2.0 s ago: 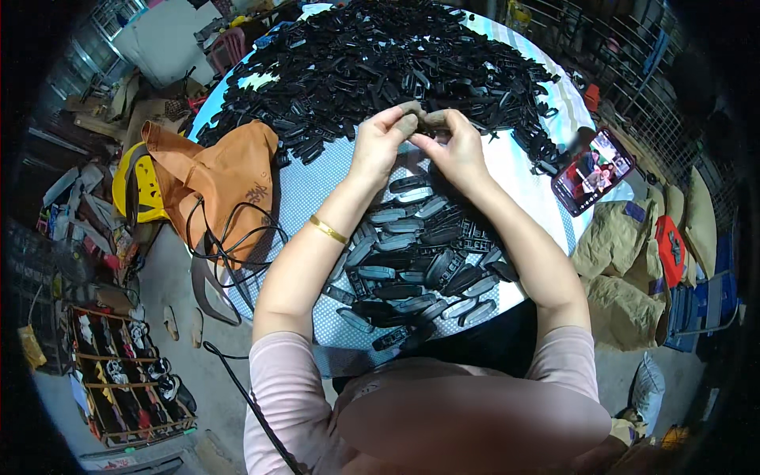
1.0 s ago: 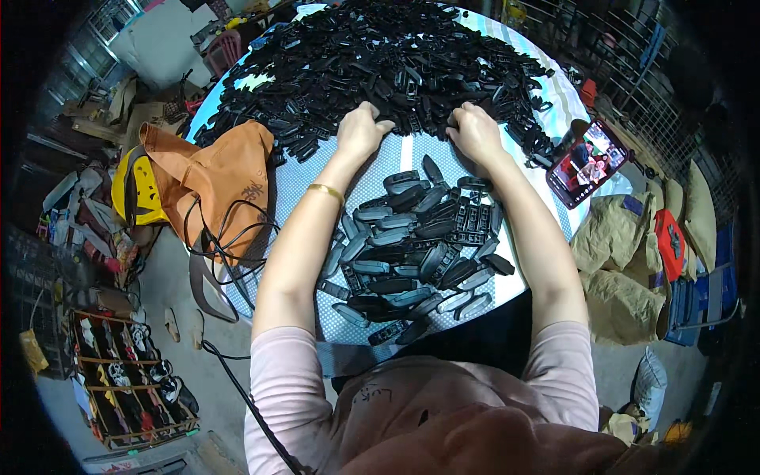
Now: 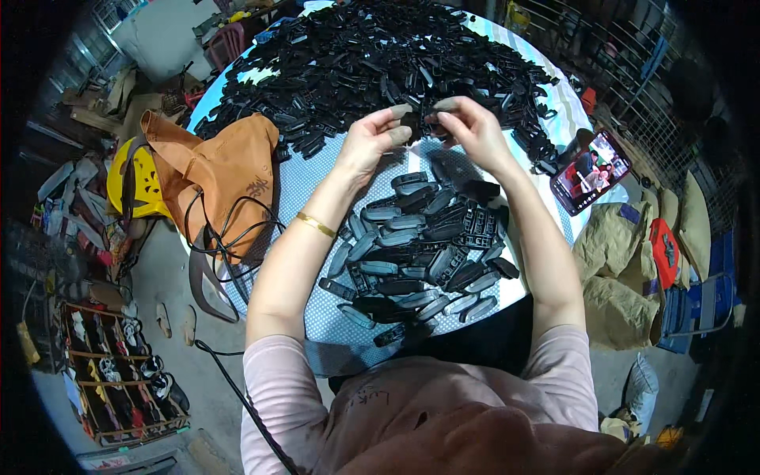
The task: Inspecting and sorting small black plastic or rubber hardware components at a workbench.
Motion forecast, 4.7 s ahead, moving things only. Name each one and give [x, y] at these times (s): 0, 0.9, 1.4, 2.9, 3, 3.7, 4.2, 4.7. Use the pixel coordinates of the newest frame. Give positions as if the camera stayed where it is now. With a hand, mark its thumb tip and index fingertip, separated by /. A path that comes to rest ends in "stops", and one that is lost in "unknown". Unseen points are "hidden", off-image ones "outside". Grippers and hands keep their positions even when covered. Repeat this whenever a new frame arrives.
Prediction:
black plastic clip: [411, 123] [422, 127] [430, 154] hidden hidden hidden hidden hidden
black plastic clip insert: [432, 119] [425, 130] [430, 157] hidden hidden hidden hidden hidden
black plastic clip: hidden hidden hidden [424, 121] [424, 118] [425, 122] [420, 168] hidden
left hand: [408, 132]/[409, 110] [406, 116]/[414, 107] [423, 149]/[432, 134] [420, 133]/[425, 118] [415, 129]/[417, 113] [409, 115]/[418, 106] [427, 151]/[434, 140] [420, 132]/[430, 123]
right hand: [439, 116]/[434, 111] [412, 146]/[417, 143] [447, 155]/[438, 131] [436, 122]/[433, 115] [436, 117]/[430, 114] [420, 129]/[425, 127] [461, 118]/[467, 127] [477, 109]/[494, 108]

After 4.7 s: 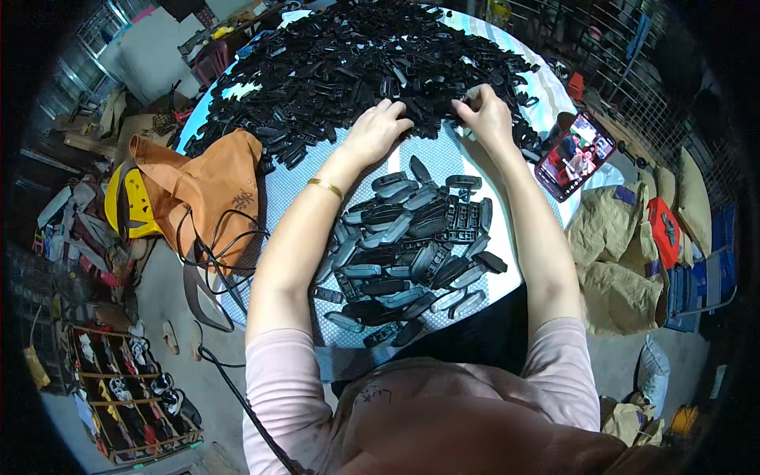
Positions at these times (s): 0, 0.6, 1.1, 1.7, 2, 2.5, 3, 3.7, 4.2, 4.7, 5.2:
black plastic clip: hidden [391, 132] [391, 119] [393, 119] [402, 122] [410, 156] hidden hidden hidden hidden hidden
black plastic clip: hidden hidden hidden hidden hidden hidden hidden [446, 87] [399, 110] [409, 125] [405, 126]
left hand: [398, 133]/[408, 123] [387, 137]/[391, 125] [382, 124]/[387, 110] [386, 125]/[388, 110] [389, 119]/[391, 103] [397, 143]/[411, 129] [407, 130]/[410, 112] [446, 125]/[441, 111] [393, 117]/[393, 98] [398, 115]/[397, 100] [395, 114]/[406, 105]
right hand: [453, 103]/[471, 101] [402, 137]/[396, 118] [399, 127]/[398, 118] [398, 136]/[397, 114] [398, 132]/[405, 118] [423, 143]/[421, 129] [452, 148]/[457, 137] [463, 87]/[463, 77] [406, 124]/[404, 109] [399, 133]/[407, 115] [405, 144]/[408, 136]

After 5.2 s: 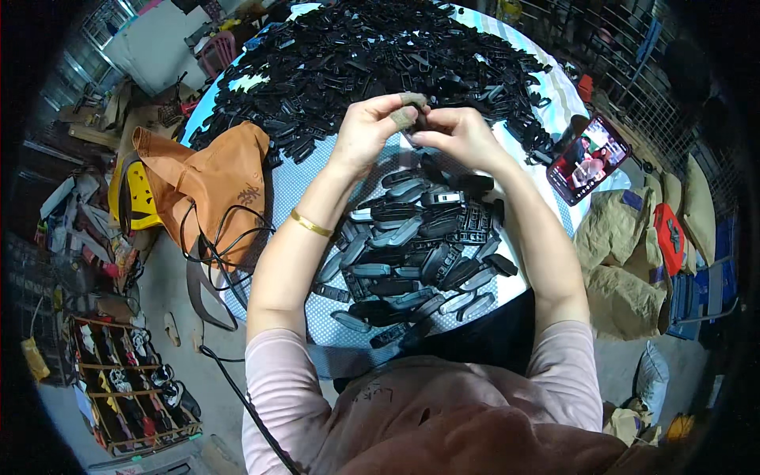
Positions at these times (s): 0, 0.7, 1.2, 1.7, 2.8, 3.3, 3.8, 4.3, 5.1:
black plastic clip: hidden hidden [441, 104] [414, 105] [421, 118] [428, 163] [434, 207] stops
black plastic clip: hidden hidden hidden hidden hidden hidden hidden [386, 123] [409, 108]
left hand: [408, 110]/[419, 101] [453, 133]/[463, 131] [422, 90]/[429, 90] [409, 114]/[409, 94] [409, 112]/[421, 99] [420, 178]/[433, 160] [371, 132]/[383, 114] [386, 119]/[388, 111] [405, 118]/[405, 102]
right hand: [416, 141]/[420, 133] [489, 139]/[491, 126] [448, 96]/[452, 85] [421, 119]/[428, 107] [410, 136]/[419, 131] [417, 139]/[407, 122] [427, 134]/[418, 123] [418, 133]/[421, 128] [415, 121]/[415, 103]

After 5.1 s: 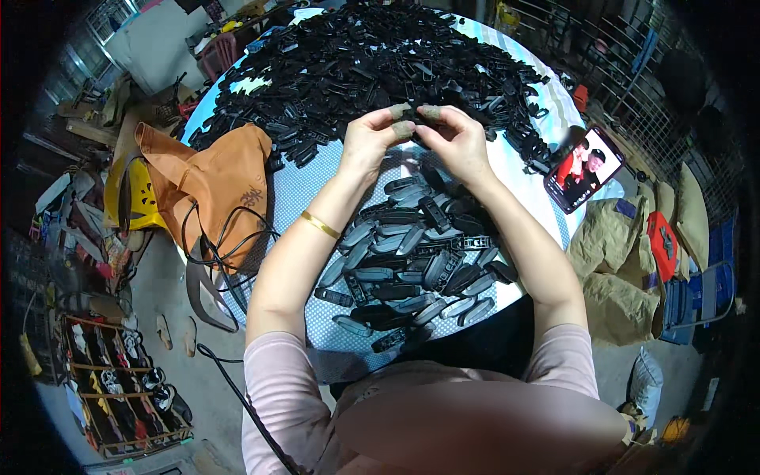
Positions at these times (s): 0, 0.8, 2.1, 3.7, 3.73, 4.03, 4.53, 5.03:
black plastic clip: hidden hidden [416, 120] [427, 207] [425, 216] hidden hidden hidden
black plastic clip: hidden hidden hidden hidden hidden hidden [434, 113] [418, 120]
left hand: [409, 125]/[408, 110] [408, 118]/[419, 105] [399, 113]/[410, 109] [440, 177]/[457, 165] [446, 186]/[465, 175] [426, 137]/[435, 126] [427, 127]/[419, 112] [407, 126]/[407, 104]
right hand: [419, 129]/[419, 111] [411, 146]/[412, 135] [422, 133]/[423, 113] [478, 121]/[475, 107] [486, 116]/[485, 103] [478, 122]/[478, 112] [446, 112]/[441, 106] [422, 128]/[417, 124]

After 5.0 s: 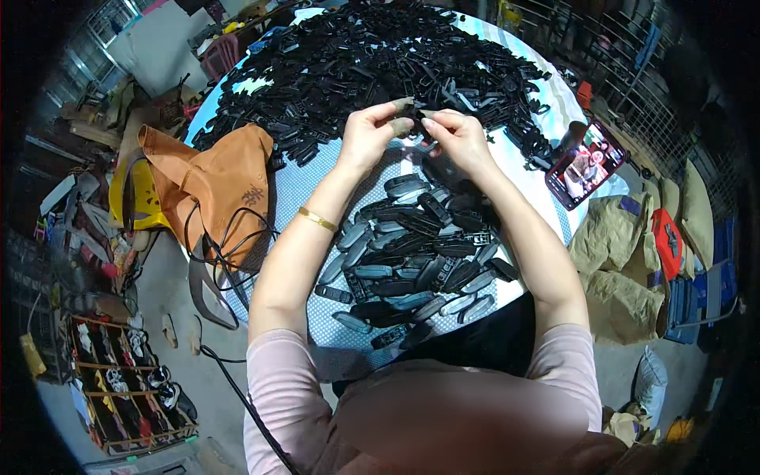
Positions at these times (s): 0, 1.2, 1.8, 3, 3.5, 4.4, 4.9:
black plastic clip: [417, 118] [407, 188] [407, 188] [407, 188] hidden hidden hidden
left hand: [406, 123]/[407, 102] [395, 133]/[399, 126] [407, 136]/[411, 116] [406, 122]/[414, 106] [419, 187]/[437, 165] [399, 128]/[399, 123] [414, 130]/[417, 115]
right hand: [421, 125]/[417, 121] [423, 133]/[414, 118] [438, 111]/[440, 96] [410, 140]/[415, 138] [450, 123]/[440, 104] [431, 116]/[436, 109] [417, 118]/[416, 105]

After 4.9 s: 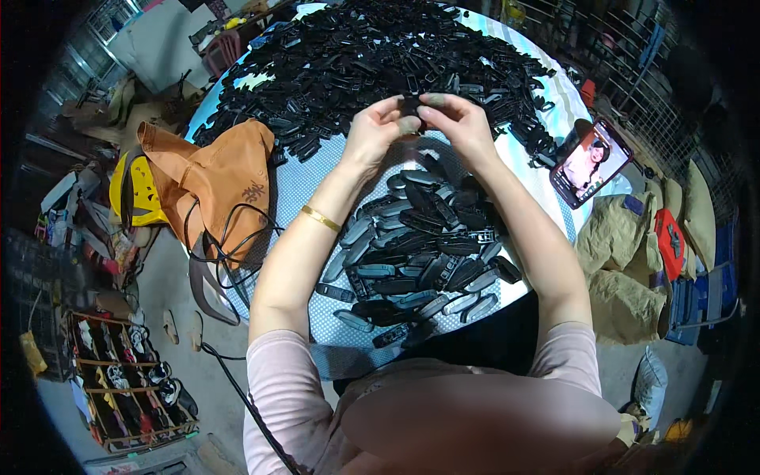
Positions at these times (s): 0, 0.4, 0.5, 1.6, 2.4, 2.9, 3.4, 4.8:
left hand: [417, 125]/[419, 110] [405, 116]/[403, 97] [406, 115]/[404, 98] [415, 126]/[416, 114] [406, 116]/[412, 105] [412, 126]/[417, 108] [408, 105]/[414, 89] [457, 151]/[465, 138]
right hand: [420, 113]/[419, 100] [419, 123]/[420, 103] [420, 123]/[420, 105] [469, 120]/[453, 110] [434, 103]/[425, 96] [423, 109]/[420, 114] [412, 130]/[414, 132] [468, 114]/[473, 108]

